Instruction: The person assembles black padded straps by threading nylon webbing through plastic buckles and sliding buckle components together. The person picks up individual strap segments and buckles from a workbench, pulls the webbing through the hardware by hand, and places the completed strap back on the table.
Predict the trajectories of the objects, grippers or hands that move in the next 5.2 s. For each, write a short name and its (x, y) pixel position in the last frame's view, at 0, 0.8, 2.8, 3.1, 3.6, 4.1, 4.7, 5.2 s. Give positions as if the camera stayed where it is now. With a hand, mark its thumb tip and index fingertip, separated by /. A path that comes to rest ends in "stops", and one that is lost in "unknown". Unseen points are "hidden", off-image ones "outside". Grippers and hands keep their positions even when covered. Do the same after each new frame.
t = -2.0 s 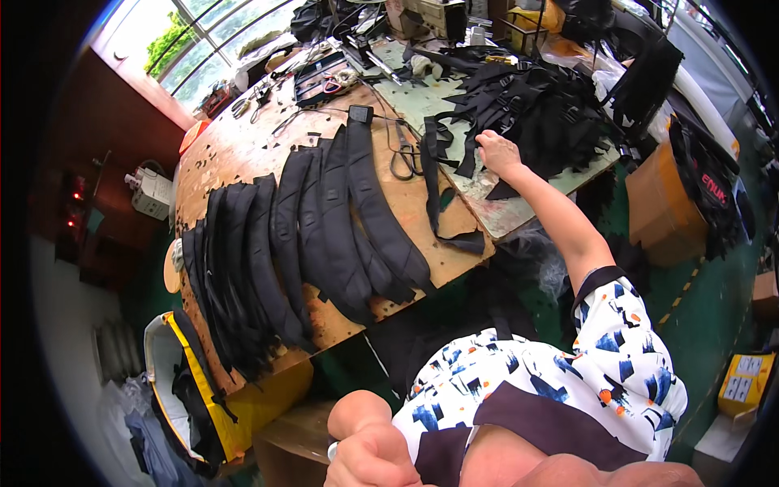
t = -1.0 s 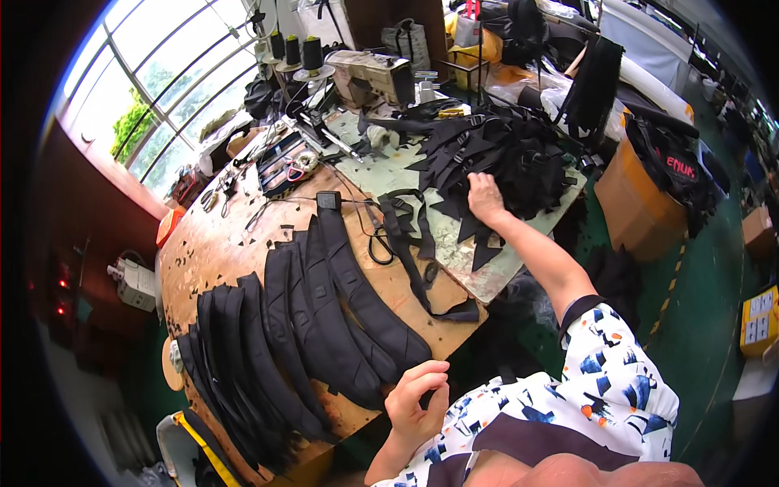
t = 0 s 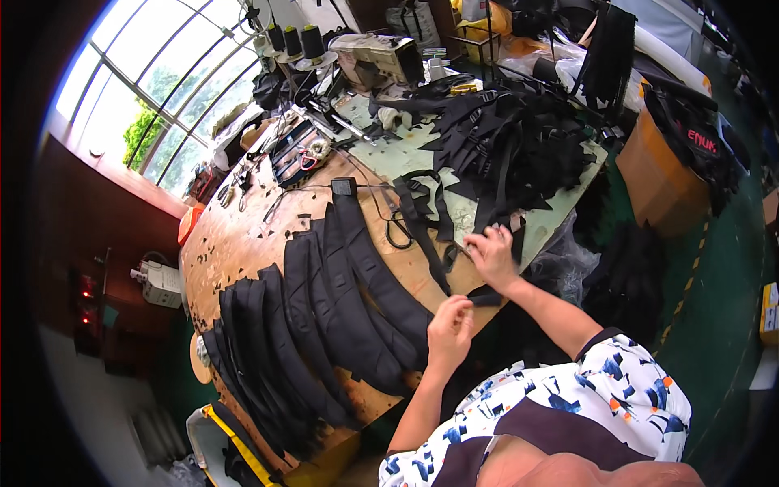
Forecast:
black webbing strap with buckle: (497, 219) (464, 301) (429, 356) (436, 385) (449, 376) (450, 362) stops
black padded shoulder strap: (371, 268) (371, 268) (371, 268) (371, 268) (385, 289) stops
left hand: (469, 311)/(469, 300) (462, 328)/(462, 324) (383, 391)/(382, 380) (459, 409)/(418, 370) (450, 377)/(453, 370) (451, 362)/(452, 353) (450, 361)/(433, 339) (453, 360)/(438, 337)
right hand: (472, 245)/(469, 237) (477, 267)/(470, 238) (472, 315)/(467, 308) (447, 379)/(450, 362) (451, 327)/(461, 320) (445, 333)/(453, 337) stops

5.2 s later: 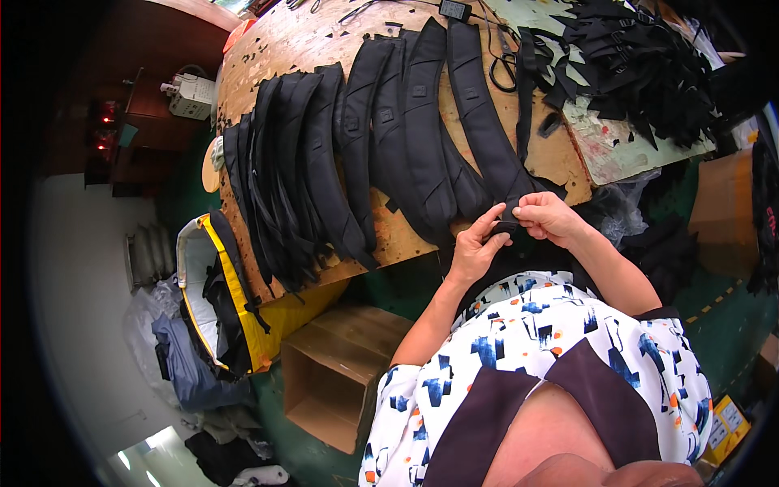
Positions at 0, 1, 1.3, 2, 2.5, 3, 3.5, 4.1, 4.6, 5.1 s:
black webbing strap with buckle: (505, 230) (507, 227) (507, 223) (513, 212) (514, 213) (518, 221) (518, 216) (515, 202) (518, 184) (518, 194)
black padded shoulder strap: (477, 118) (478, 117) (477, 117) (476, 116) (476, 115) (480, 117) (481, 115) (481, 113) (476, 97) (476, 105)
long black fabric strips: (526, 85) (526, 85) (526, 85) (526, 85) (526, 85) (526, 85) (526, 85) (526, 85) (526, 85) (530, 67)
left hand: (507, 234)/(503, 201) (508, 232)/(506, 203) (509, 223)/(511, 207) (514, 209)/(515, 193) (516, 212)/(508, 202) (525, 219)/(525, 212) (523, 215)/(522, 203) (516, 200)/(520, 190) (521, 181)/(523, 181) (524, 198)/(502, 170)
right hand: (515, 207)/(523, 214) (516, 209)/(525, 217) (518, 203)/(522, 203) (536, 199)/(532, 213) (524, 202)/(527, 207) (529, 190)/(532, 197) (529, 206)/(531, 206) (529, 213)/(536, 213) (539, 151)/(545, 151) (520, 92)/(523, 86)

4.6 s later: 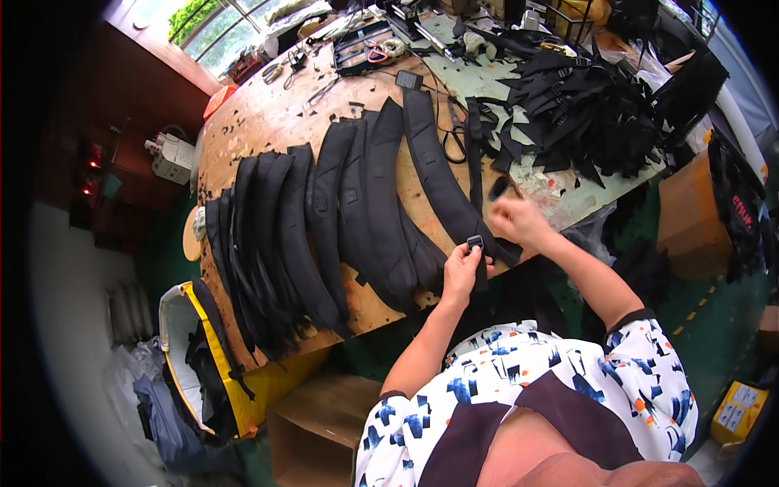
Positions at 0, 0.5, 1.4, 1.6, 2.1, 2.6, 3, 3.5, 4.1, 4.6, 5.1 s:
black webbing strap with buckle: (476, 247) (475, 256) (489, 256) (490, 255) (489, 263) (488, 259) stops
long black fabric strips: (475, 146) (478, 135) outside outside (465, 5) (489, 40) (489, 40) (489, 40) (489, 40) hidden hidden
black webbing strap with buckle: hidden hidden (500, 123) (500, 123) (500, 123) (494, 128) (492, 153) (488, 201) (473, 303) (479, 309) (470, 330)
left hand: (478, 244)/(480, 243) (482, 259)/(459, 236) (492, 261)/(480, 239) (493, 262)/(481, 240) (493, 268)/(481, 246) (495, 266)/(480, 240) (471, 231)/(464, 216) (478, 285)/(471, 247) (452, 288)/(454, 266) (421, 325)/(426, 313) (466, 316)/(447, 272)
right hand: (490, 215)/(497, 213) (471, 160)/(474, 154) outside outside outside (501, 137)/(501, 130) (470, 125)/(466, 112) (487, 293)/(481, 284) (489, 303)/(484, 274) (532, 288)/(532, 268) (448, 299)/(455, 292)

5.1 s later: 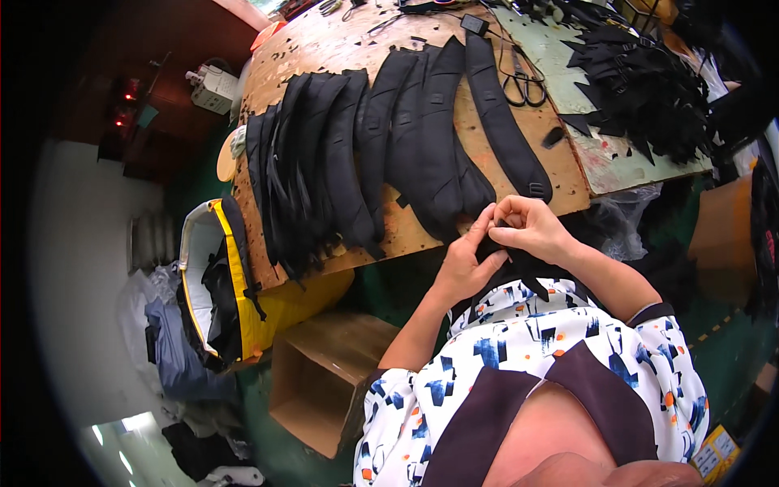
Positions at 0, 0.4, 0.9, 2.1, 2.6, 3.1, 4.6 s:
black webbing strap with buckle: (514, 256) (486, 266) (440, 264) (459, 240) (465, 230) (477, 228) (466, 226)
black padded shoulder strap: (438, 131) (438, 131) (440, 141) (444, 136) (449, 133) (453, 138) (446, 138)
left hand: (505, 252)/(492, 202) (499, 269)/(478, 234) (442, 258)/(443, 253) (467, 237)/(469, 221) (466, 225)/(462, 210) (481, 234)/(480, 221) (459, 220)/(463, 210)
right hand: (491, 228)/(498, 223) (481, 245)/(490, 236) (452, 224)/(456, 232) (469, 234)/(472, 228) (476, 218)/(482, 229) (482, 208)/(488, 216) (492, 236)/(495, 235)

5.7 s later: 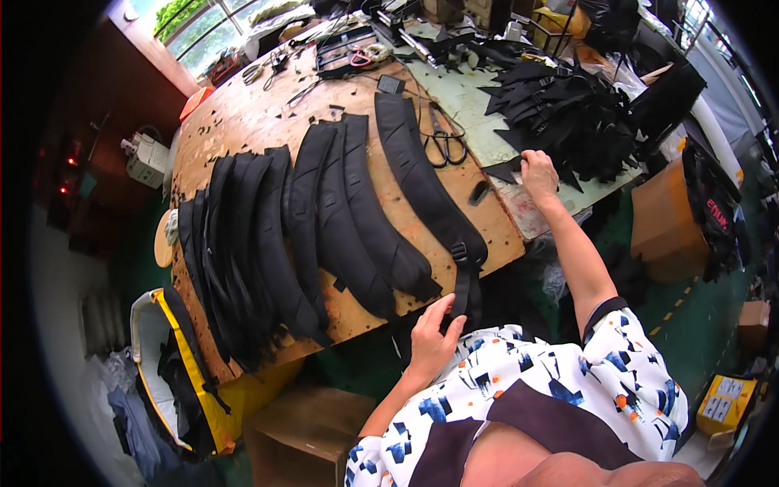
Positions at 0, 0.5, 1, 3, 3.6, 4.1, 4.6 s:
pile of black webbing straps: (566, 119) (566, 119) (566, 119) (556, 127) (549, 120) (542, 116) (517, 107)
left hand: (460, 315)/(451, 294) (444, 300)/(442, 290) (498, 214)/(501, 204) (562, 126)/(550, 126) (531, 110)/(537, 106) (505, 108)/(515, 105) (491, 109)/(501, 104)
right hand: (521, 159)/(523, 154) (551, 144)/(552, 140) (585, 120)/(587, 119) (602, 142)/(599, 135) (589, 125)/(597, 111) (542, 56)/(542, 52) (567, 118)/(569, 106)

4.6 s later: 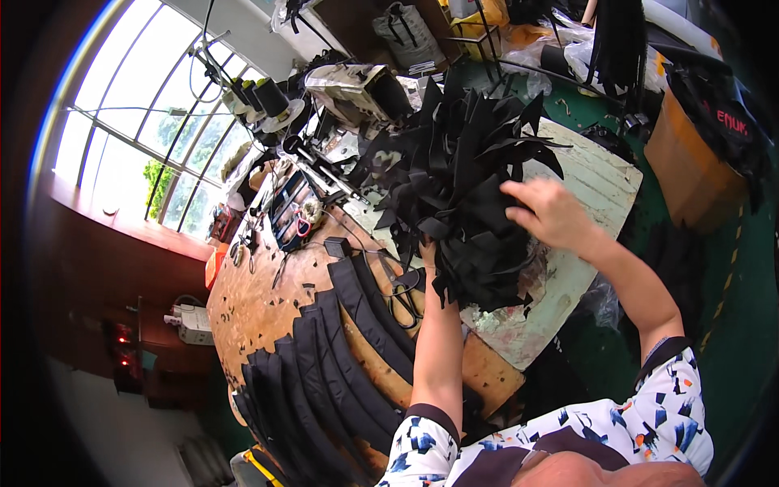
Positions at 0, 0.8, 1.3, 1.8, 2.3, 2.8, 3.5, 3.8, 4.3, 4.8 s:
pile of black webbing straps: (469, 195) (458, 194) (472, 211) (478, 218) (481, 224) (479, 230) stops
black webbing strap with buckle: hidden hidden hidden hidden hidden hidden hidden hidden (509, 213) (456, 166)
left hand: (438, 225)/(447, 209) (441, 252)/(450, 235) (445, 229)/(451, 217) (495, 198)/(504, 184) (459, 167)/(456, 152) (503, 206)/(468, 155) (492, 209)/(447, 159) (475, 205)/(412, 170) (500, 213)/(428, 162) (470, 181)/(476, 177)
right hand: (515, 210)/(511, 189) (456, 287)/(455, 242) (511, 264)/(489, 243) (490, 281)/(482, 265) (523, 292)/(519, 266) (513, 227)/(528, 188) (508, 202)/(505, 163) (507, 203)/(508, 187) (525, 229)/(539, 237) (517, 164)/(509, 154)

